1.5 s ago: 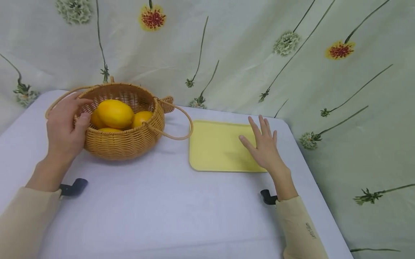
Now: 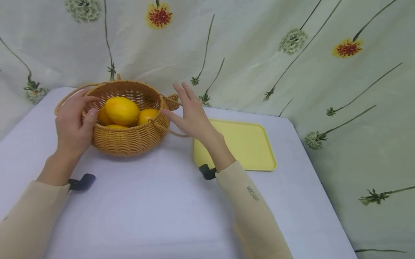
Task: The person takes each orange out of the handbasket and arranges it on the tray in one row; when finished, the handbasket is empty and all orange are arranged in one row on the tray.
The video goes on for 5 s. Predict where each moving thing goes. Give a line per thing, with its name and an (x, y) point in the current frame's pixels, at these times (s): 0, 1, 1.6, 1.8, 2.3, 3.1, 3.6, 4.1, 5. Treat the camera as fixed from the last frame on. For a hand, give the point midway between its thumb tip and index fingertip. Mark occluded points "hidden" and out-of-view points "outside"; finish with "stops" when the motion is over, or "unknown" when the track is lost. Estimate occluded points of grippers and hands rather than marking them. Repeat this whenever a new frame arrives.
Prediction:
yellow-orange citrus fruit: (122, 111) (122, 111) (119, 112) (119, 112) (121, 114) (122, 113) (130, 104) (160, 106) (204, 107)
right hand: (161, 97) (118, 97) (113, 108) (111, 110) (114, 113) (114, 114) (115, 105) (145, 106) (192, 106)

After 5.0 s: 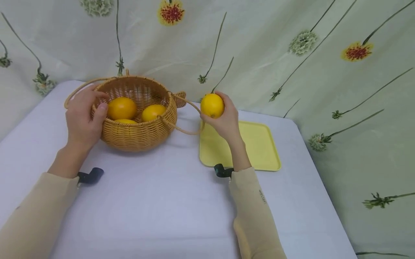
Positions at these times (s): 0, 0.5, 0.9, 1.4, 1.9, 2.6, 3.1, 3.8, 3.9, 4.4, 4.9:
yellow-orange citrus fruit: (212, 106) (211, 118) (211, 120) (212, 122) stops
right hand: (200, 104) (200, 116) (200, 119) (201, 115) (201, 106) (171, 104) (130, 93) (117, 97) (116, 96) (106, 101) (105, 110)

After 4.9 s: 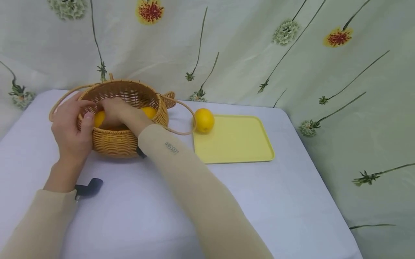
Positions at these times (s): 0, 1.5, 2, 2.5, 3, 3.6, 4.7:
deep orange citrus fruit: (104, 119) (161, 98) (212, 101) (224, 106) (223, 116) (220, 119) (220, 120)
right hand: (90, 118) (147, 96) (200, 97) (214, 102) (215, 112) stops

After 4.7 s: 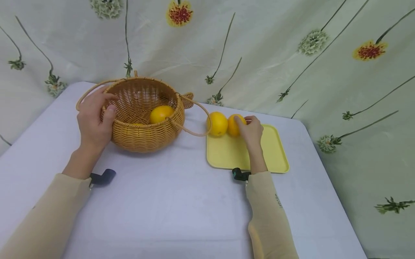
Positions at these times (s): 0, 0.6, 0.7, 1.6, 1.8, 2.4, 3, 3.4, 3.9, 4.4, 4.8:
orange citrus fruit: (162, 115) (162, 115) (162, 115) (162, 115) (162, 115) (162, 115) (162, 115) (162, 115) (144, 115) (139, 115) (139, 115)
right hand: (232, 118) (234, 110) (230, 108) (211, 103) (199, 98) (160, 85) (141, 99) (141, 107) (138, 114) (136, 114) (131, 113)

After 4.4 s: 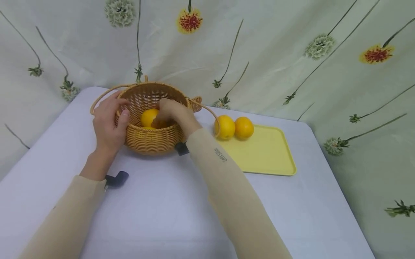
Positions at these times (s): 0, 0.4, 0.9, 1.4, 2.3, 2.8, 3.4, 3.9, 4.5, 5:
orange citrus fruit: (152, 119) (152, 119) (149, 111) (153, 102) (207, 113) (230, 117) (264, 117) (267, 123) (265, 130) (265, 130)
right hand: (147, 117) (142, 117) (139, 109) (142, 99) (197, 110) (219, 114) (254, 112) (258, 120) (258, 124) (262, 123)

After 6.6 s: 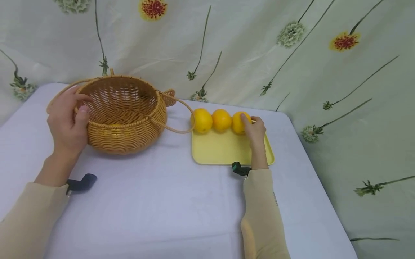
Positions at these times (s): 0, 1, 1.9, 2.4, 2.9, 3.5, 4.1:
right hand: (238, 116) (238, 113) (223, 99) (206, 102) (172, 93) (126, 84) (107, 90)

